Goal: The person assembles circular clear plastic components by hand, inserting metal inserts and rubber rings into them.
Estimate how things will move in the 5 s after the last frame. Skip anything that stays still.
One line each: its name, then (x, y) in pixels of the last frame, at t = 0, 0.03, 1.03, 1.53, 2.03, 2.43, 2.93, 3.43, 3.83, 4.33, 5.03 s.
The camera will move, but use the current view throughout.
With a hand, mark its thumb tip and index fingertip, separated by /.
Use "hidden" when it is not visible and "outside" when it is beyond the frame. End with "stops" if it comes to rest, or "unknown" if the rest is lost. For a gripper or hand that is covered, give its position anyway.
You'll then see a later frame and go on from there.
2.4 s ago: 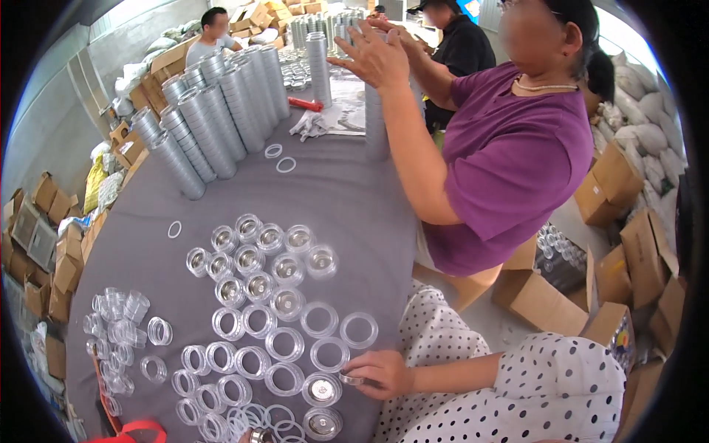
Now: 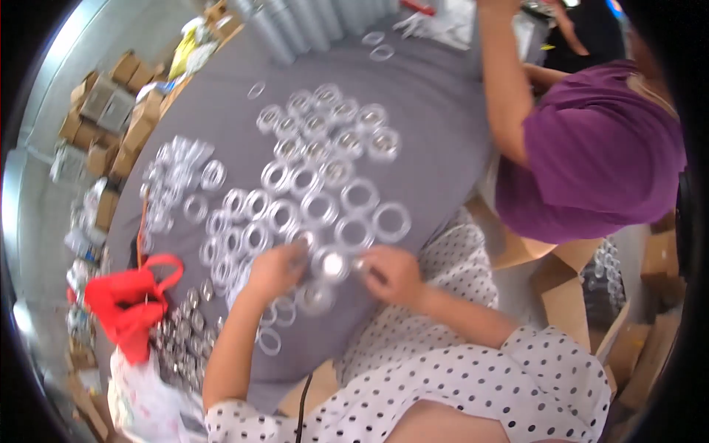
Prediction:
round metal insert: (360, 265) (362, 263) (351, 235) stops
round metal insert: hidden hidden hidden hidden (204, 291) (211, 293) (227, 277) (312, 217) (319, 211) stops
round metal insert: hidden hidden hidden hidden hidden hidden (222, 281) (370, 279) (372, 277) (372, 276) (374, 265)
left hand: (301, 266)/(303, 248) (303, 262)/(304, 245) (346, 261)/(354, 241) (342, 267)/(356, 240) (286, 256)/(288, 238) (222, 292)/(205, 285) (224, 280)/(219, 271) (308, 216)/(307, 205) (308, 222)/(312, 207) (308, 236)/(320, 216) (371, 277)/(375, 263)
right hand: (366, 276)/(364, 263) (369, 275)/(366, 261) (366, 289)/(357, 273) (361, 297)/(353, 286) (372, 283)/(362, 274) (369, 283)/(359, 277) (365, 287)/(357, 277) (368, 259)/(357, 262) (368, 264)/(358, 266) (368, 263)/(357, 265) (380, 242)/(360, 248)

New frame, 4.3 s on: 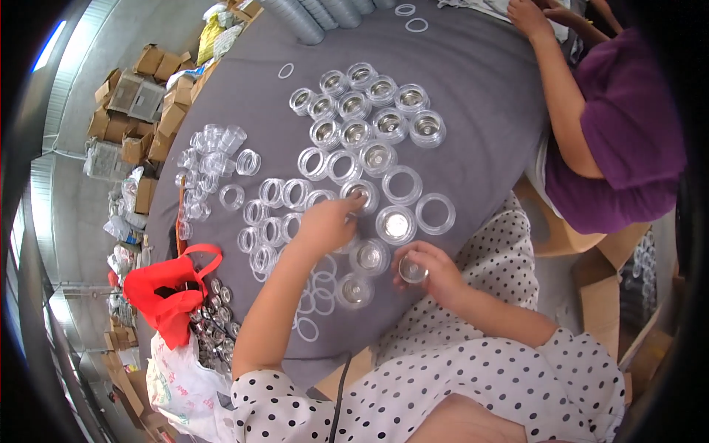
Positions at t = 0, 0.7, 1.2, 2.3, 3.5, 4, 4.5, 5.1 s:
round metal insert: (413, 268) (416, 258) (400, 183) stops
stack of metal inserts: hidden hidden hidden hidden (260, 311) (256, 307) (248, 305) (361, 275)
left hand: (348, 222)/(361, 199) (412, 271)/(417, 257) (396, 198)/(399, 188) (349, 207)/(349, 198) (263, 305)/(242, 296) (264, 312)/(249, 303) (260, 309)/(241, 297) (368, 286)/(355, 250)
right hand: (410, 254)/(398, 255) (424, 231)/(402, 236) (424, 235)/(395, 234) (417, 242)/(394, 238) (427, 234)/(403, 232) unknown

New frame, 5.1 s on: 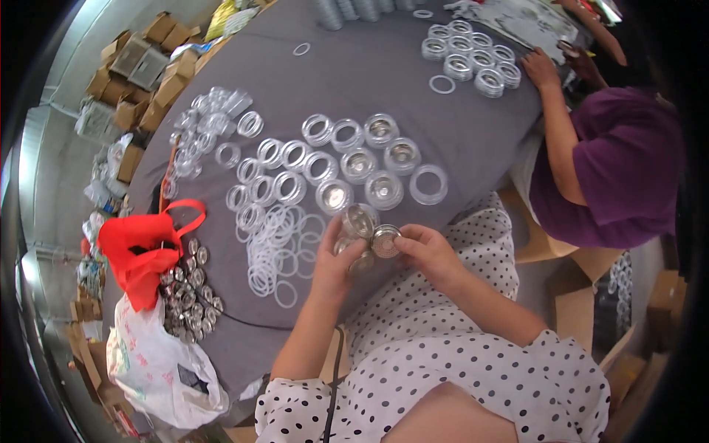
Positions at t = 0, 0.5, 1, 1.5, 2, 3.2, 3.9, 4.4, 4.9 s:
round metal insert: (384, 240) (407, 210) (432, 182) stops
round metal insert: hidden hidden hidden hidden hidden (234, 211) (254, 211) (232, 262) (241, 290)
clear plastic ring: (250, 217) (250, 217) (250, 217) (250, 217) (250, 217) (250, 217) (256, 212) (231, 262) (242, 290)
stack of metal inserts: (354, 235) (342, 211) (324, 224) (337, 234) (335, 232) (382, 236) (394, 240) stops
left hand: (362, 243)/(351, 211) (357, 221)/(332, 188) (333, 237)/(312, 202) (349, 251)/(331, 211) (344, 247)/(325, 210) (237, 208)/(233, 204) (259, 226)/(259, 214) (230, 263)/(227, 263) (246, 299)/(239, 293)
right hand: (396, 240)/(386, 237) (414, 217)/(410, 212) (443, 201)/(439, 187) (452, 209)/(445, 192) (447, 213)/(443, 195) (385, 214)/(363, 222) (397, 214)/(373, 228) stops

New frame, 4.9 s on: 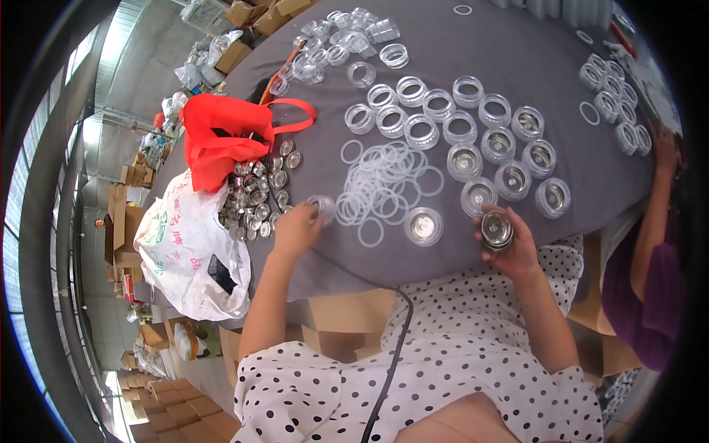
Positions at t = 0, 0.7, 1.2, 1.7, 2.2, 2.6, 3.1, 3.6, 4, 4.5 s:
round metal insert: (319, 210) (326, 210) (363, 181) (439, 186) stops
clear plastic ring: (320, 210) (327, 210) (363, 181) (439, 186) stops
stack of metal inserts: (496, 229) (498, 230) (494, 228) (491, 237) (493, 239) (494, 242) (502, 232) (501, 233) (502, 247) (499, 246)
round metal insert: hidden hidden hidden hidden hidden hidden hidden hidden (408, 146) (360, 115)
left hand: (320, 220)/(316, 212) (320, 233)/(326, 217) (357, 203)/(354, 189) (466, 243)/(483, 238) (410, 145)/(414, 134) (415, 150)/(422, 137) (436, 155)/(438, 138) (493, 251)/(499, 236) (426, 152)/(425, 142) (360, 137)/(357, 125)

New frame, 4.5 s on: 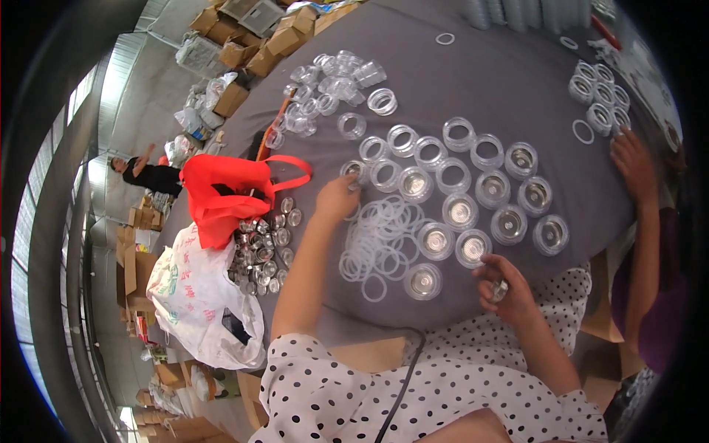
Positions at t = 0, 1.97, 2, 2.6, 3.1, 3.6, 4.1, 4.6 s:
stack of metal inserts: (500, 290) (486, 279) (484, 278) hidden hidden hidden hidden hidden
left hand: (358, 191)/(354, 178) (483, 290)/(491, 274) (483, 291)/(490, 274) (378, 179)/(378, 172) (380, 195)/(388, 177) (393, 196)/(393, 179) (389, 188)/(383, 172) (309, 228)/(292, 217)

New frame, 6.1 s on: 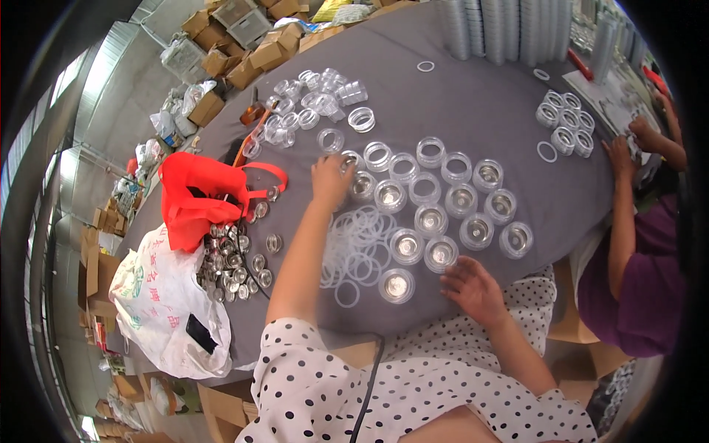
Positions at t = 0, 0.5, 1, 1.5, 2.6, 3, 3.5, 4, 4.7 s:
round metal insert: (273, 193) (273, 193) (273, 193) (277, 195) (374, 154) (375, 155) (373, 157) (376, 152) (376, 152)
round metal insert: hidden hidden hidden hidden hidden hidden hidden (257, 211) (404, 163)
left hand: (356, 170)/(346, 157) (351, 177)/(350, 176) (338, 165)/(335, 161) (279, 196)/(269, 187) (368, 167)/(372, 158) (367, 175)/(375, 158) (365, 174)/(370, 170) (299, 165)/(298, 161) (394, 171)/(396, 165)
right hand: (480, 265)/(460, 258) (480, 270)/(460, 264) (481, 265)/(461, 260) (476, 265)/(456, 259) (474, 270)/(451, 263) (472, 274)/(447, 270) (469, 276)/(446, 273) (480, 270)/(459, 266) (475, 273)/(454, 266)

